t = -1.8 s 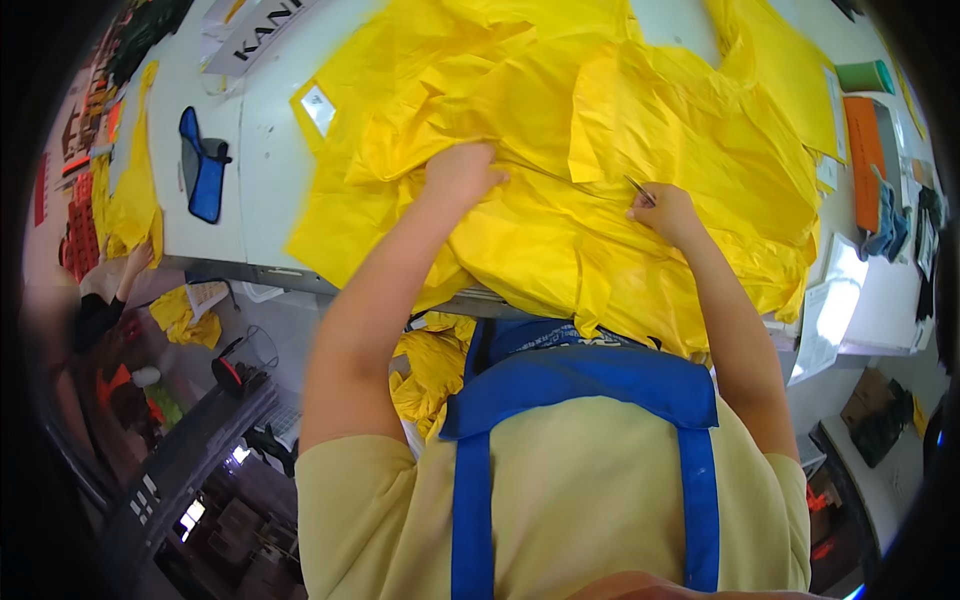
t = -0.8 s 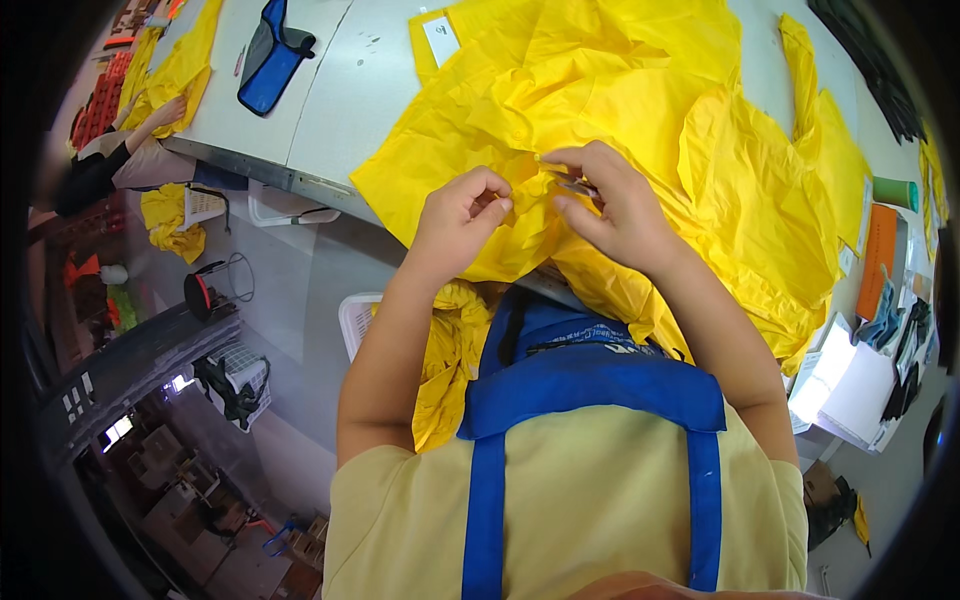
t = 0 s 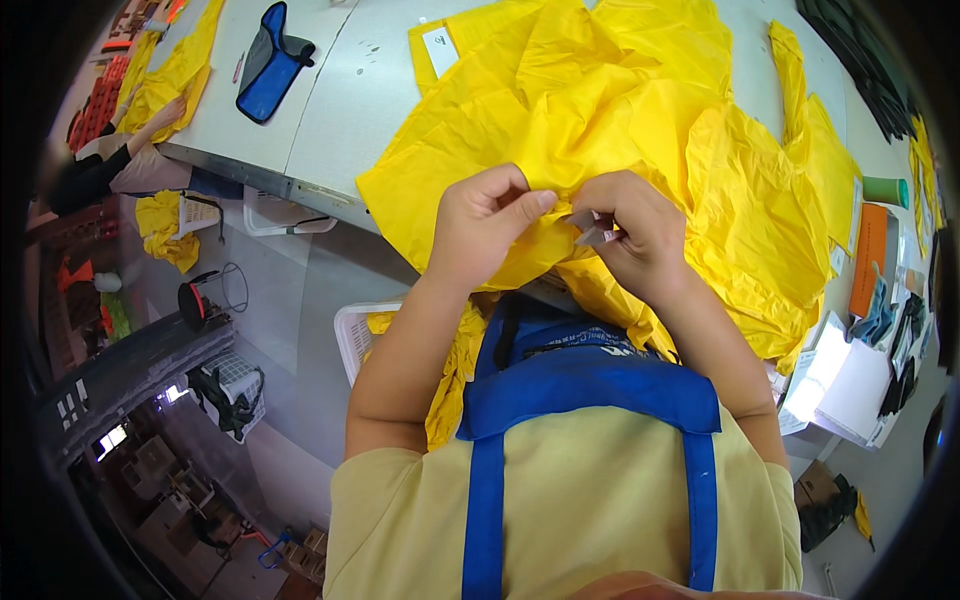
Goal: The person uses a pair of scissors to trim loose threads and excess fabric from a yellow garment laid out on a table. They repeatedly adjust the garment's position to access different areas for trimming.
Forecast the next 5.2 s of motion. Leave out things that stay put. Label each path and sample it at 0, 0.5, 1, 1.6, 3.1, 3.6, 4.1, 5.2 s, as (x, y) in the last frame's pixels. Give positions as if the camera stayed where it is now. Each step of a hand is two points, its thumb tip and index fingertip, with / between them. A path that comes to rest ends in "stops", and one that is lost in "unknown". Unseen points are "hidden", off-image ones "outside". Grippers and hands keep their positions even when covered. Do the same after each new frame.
yellow raincoat: (615, 157) (641, 172) (654, 216) (619, 197) (658, 13) outside (654, 60) (634, 49)
small metal thread snips: (591, 226) (608, 228) (816, 306) hidden (817, 327) (817, 327) hidden hidden
left hand: (544, 201)/(541, 192) (537, 213)/(513, 206) (471, 271)/(468, 238) (391, 200)/(373, 172) unknown
right hand: (591, 223)/(583, 209) (618, 220)/(617, 201) (825, 304)/(827, 314) (806, 330)/(798, 330) unknown

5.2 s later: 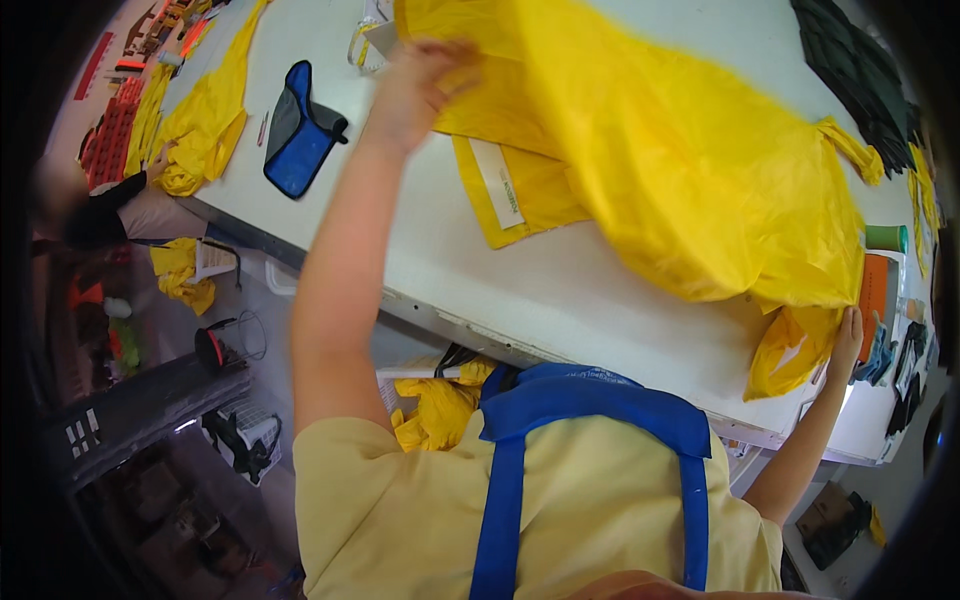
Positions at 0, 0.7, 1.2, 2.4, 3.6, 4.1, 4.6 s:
yellow raincoat: (675, 165) (675, 156) (692, 162) (621, 209) (580, 180) (582, 206) (583, 209)
left hand: (437, 56)/(447, 42) (561, 71)/(546, 74) outside (446, 70)/(435, 39) (409, 50)/(404, 54) (410, 109)/(385, 81) (331, 210)/(318, 209)
right hand: (845, 309)/(843, 304) (804, 341)/(833, 329) (847, 383)/(856, 364) (796, 357)/(804, 345) (802, 173)/(796, 150) (776, 189)/(792, 174) (715, 282)/(739, 268)

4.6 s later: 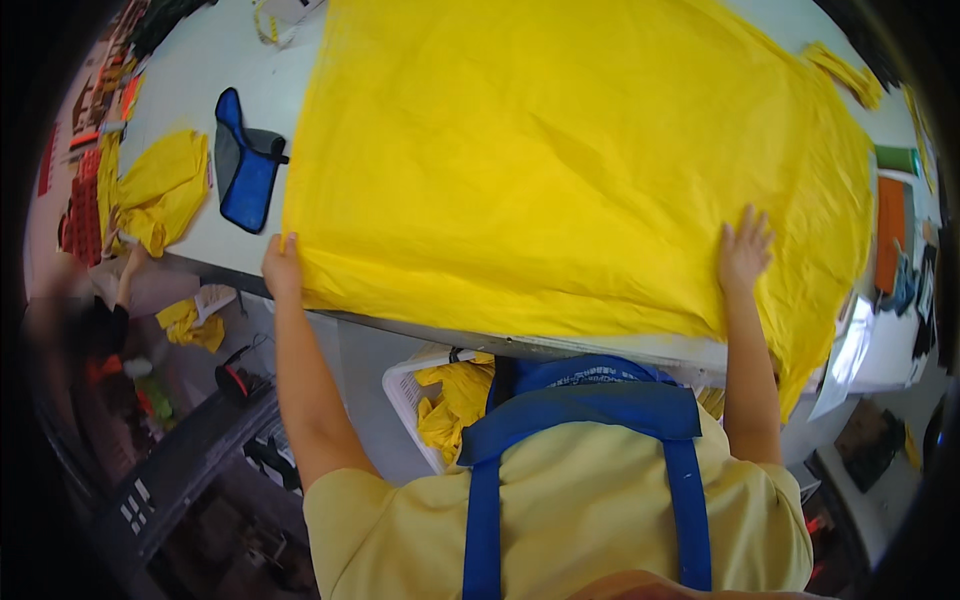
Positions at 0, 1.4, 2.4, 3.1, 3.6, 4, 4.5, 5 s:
yellow raincoat: (562, 172) (673, 218) (712, 249) (732, 265) (697, 245) (710, 247) (685, 266) (718, 302)
left hand: (292, 235)/(280, 237) (682, 330)/(693, 309) (714, 378)/(733, 356) (714, 371)/(738, 347) (583, 266)/(567, 238) (484, 261)/(487, 236) (604, 300)/(592, 251) (695, 414)/(711, 378)
right hand: (726, 226)/(751, 208) (816, 327)/(816, 322) (827, 331)/(841, 314) (827, 414)/(814, 387) (832, 284)/(829, 271) (814, 281)/(830, 265) (714, 357)/(710, 332) (767, 326)/(761, 332)

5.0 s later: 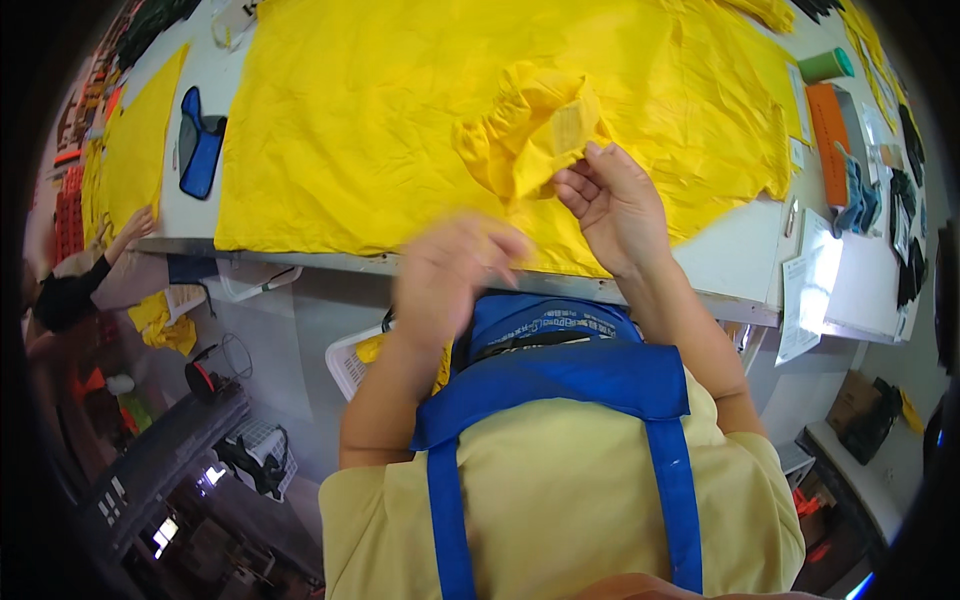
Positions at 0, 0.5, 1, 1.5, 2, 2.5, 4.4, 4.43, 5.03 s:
yellow raincoat: (502, 127) (639, 112) (621, 107) (597, 110) (598, 110) (601, 108) (572, 121) (575, 122) (526, 126)
small metal thread snips: (790, 216) (796, 202) (756, 166) (691, 173) (682, 171) (773, 201) (764, 224) stops
left hand: (484, 231)/(504, 195) (599, 139)/(623, 136) (642, 123)/(667, 128) (630, 125)/(653, 135) (633, 131)/(654, 133) (621, 151)/(648, 138) (600, 236)/(608, 185) (597, 244)/(606, 196) (465, 206)/(466, 184)
right hand: (588, 147)/(584, 158) (784, 191)/(794, 192) (754, 184)/(759, 158) (685, 195)/(707, 149) (691, 187)/(711, 148) (763, 206)/(771, 198) (693, 188)/(678, 172) (670, 190)/(645, 176) (567, 232)/(568, 209)

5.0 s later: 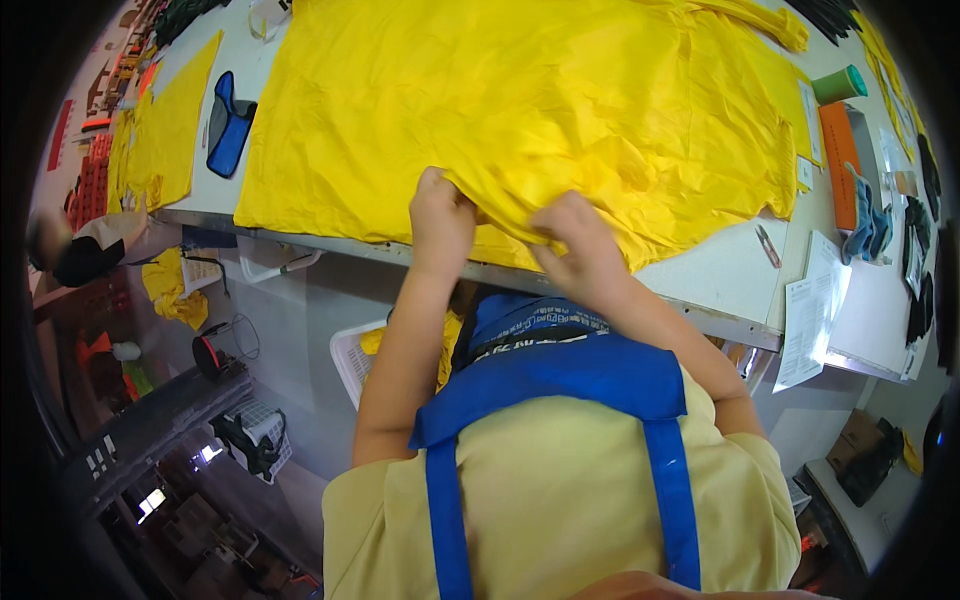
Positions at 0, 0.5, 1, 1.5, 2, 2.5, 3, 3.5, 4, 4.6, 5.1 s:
yellow raincoat: (525, 127) (498, 135) (487, 137) (481, 143) (464, 139) (448, 142) (451, 150) (498, 115) (540, 129) (541, 150) (572, 105)
left hand: (466, 199)/(468, 179) (390, 182)/(386, 178) (378, 159)/(371, 138) (380, 160)/(389, 148) (374, 172)/(363, 148) (278, 214)/(259, 223) (246, 232)/(245, 232) (448, 123)/(449, 86) (472, 147)/(477, 115) (603, 110)/(615, 85) (687, 110)/(688, 85)
right hand: (556, 229)/(556, 205) (628, 274)/(605, 251) (627, 275)/(606, 249) unknown

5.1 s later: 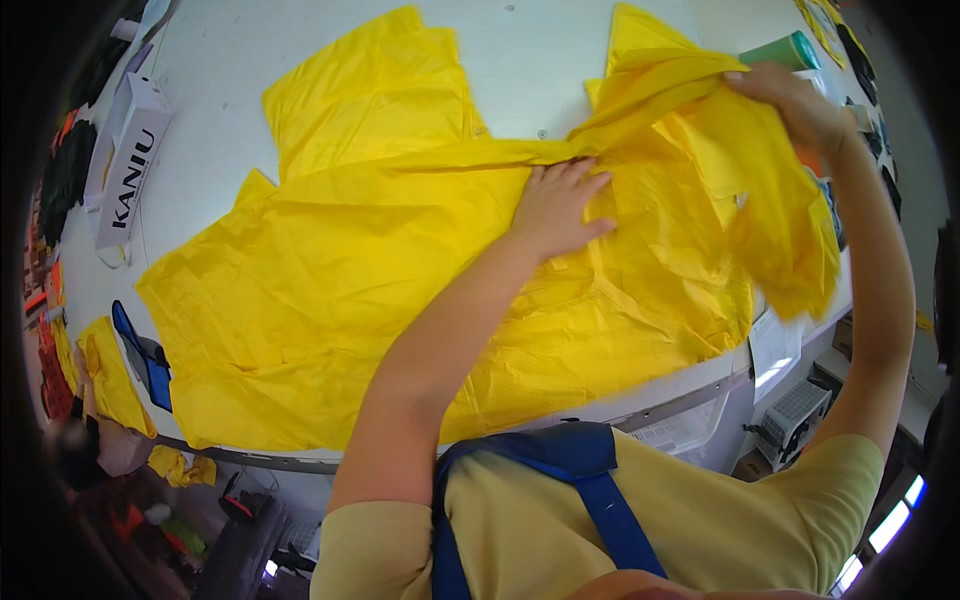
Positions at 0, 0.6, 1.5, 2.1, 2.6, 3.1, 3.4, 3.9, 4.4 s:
yellow raincoat: (458, 285) (453, 309) (467, 295) (359, 376) (384, 397) (495, 397) (462, 435) (461, 452) (445, 439)
small metal thread snips: hidden hidden hidden hidden hidden hidden (705, 336) (694, 341) (684, 369)
left hand: (604, 212)/(598, 165) (323, 292)/(343, 268) (433, 157)/(416, 123) (397, 423)/(359, 410) (465, 470)/(452, 464) (490, 451)/(489, 435) (520, 472)/(513, 462) (512, 486)/(517, 479) (514, 485)/(508, 466)
right hand: (721, 64)/(700, 76) (697, 234)/(697, 218) (594, 252)/(586, 210) (398, 420)/(398, 333) (481, 464)/(467, 391) (725, 342)/(746, 331) (708, 356)/(732, 337) (696, 353)/(707, 347) (681, 378)/(687, 369)

